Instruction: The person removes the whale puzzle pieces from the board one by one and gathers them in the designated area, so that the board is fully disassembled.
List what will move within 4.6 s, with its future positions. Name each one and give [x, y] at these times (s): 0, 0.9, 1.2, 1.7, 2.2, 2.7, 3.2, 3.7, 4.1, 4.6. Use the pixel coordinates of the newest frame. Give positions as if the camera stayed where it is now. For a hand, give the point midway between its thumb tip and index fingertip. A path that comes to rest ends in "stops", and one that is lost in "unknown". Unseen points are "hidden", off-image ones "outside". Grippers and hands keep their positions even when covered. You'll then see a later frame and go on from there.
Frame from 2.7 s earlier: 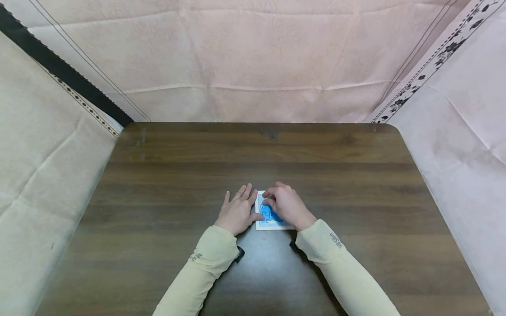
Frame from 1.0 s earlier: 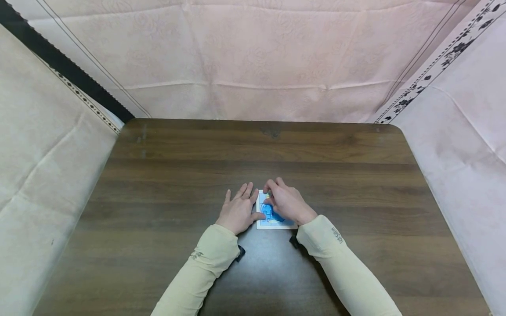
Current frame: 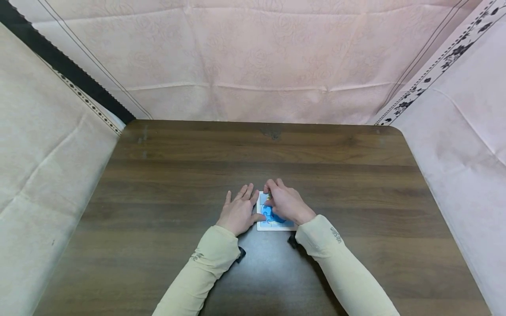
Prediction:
light blue corner puzzle piece: [264, 200] [265, 203] [266, 202] [266, 201] [270, 195] [276, 190] [311, 197] [316, 197] stops
right hand: [263, 199] [264, 201] [266, 201] [265, 199] [269, 194] [277, 188] [311, 194] [316, 195] stops

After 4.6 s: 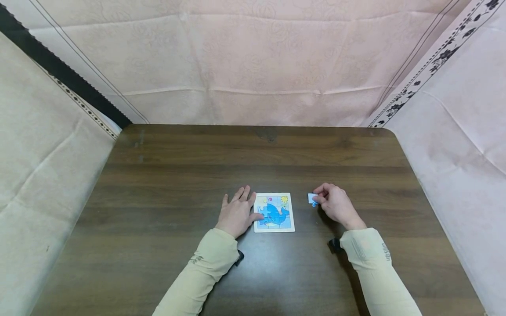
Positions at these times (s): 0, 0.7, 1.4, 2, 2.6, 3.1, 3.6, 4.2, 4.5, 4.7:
right hand: [313, 197] [313, 197] [315, 198] [315, 194] [299, 195] [267, 203] stops

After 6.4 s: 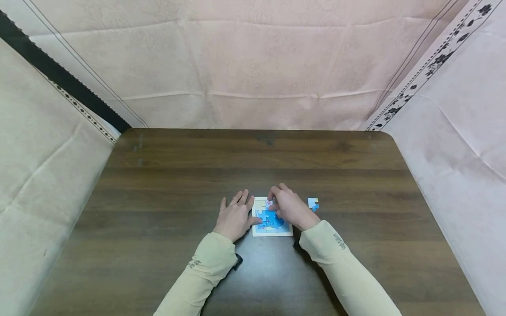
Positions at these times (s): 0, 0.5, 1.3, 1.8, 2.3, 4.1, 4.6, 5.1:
puzzle piece with pink spot: [270, 204] [271, 203] [271, 203] [272, 203] [297, 197] [332, 204] stops
right hand: [268, 207] [268, 206] [267, 207] [269, 202] [297, 197] [331, 201] stops

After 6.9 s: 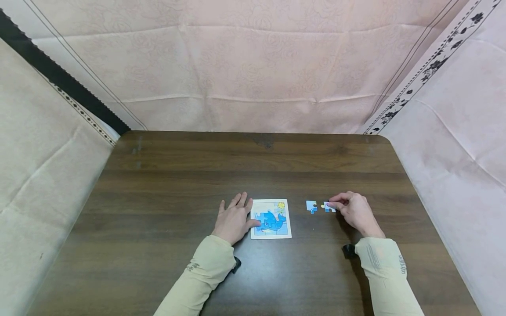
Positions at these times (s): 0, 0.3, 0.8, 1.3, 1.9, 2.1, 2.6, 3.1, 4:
right hand: [329, 204] [331, 201] [308, 201] [280, 211] stops

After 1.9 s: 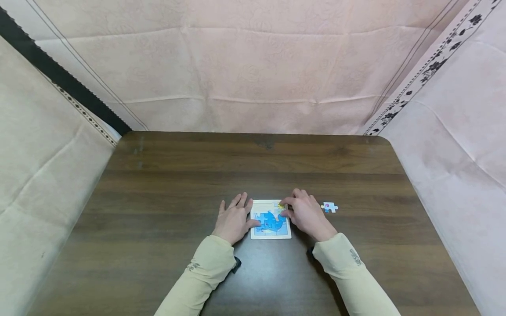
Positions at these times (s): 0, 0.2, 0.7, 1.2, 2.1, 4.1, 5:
puzzle piece with yellow sun: [281, 208] [281, 207] [281, 207] [281, 207] [282, 209] [346, 208] [346, 209]
right hand: [279, 211] [279, 210] [279, 210] [279, 210] [278, 211] [344, 205] [345, 205]

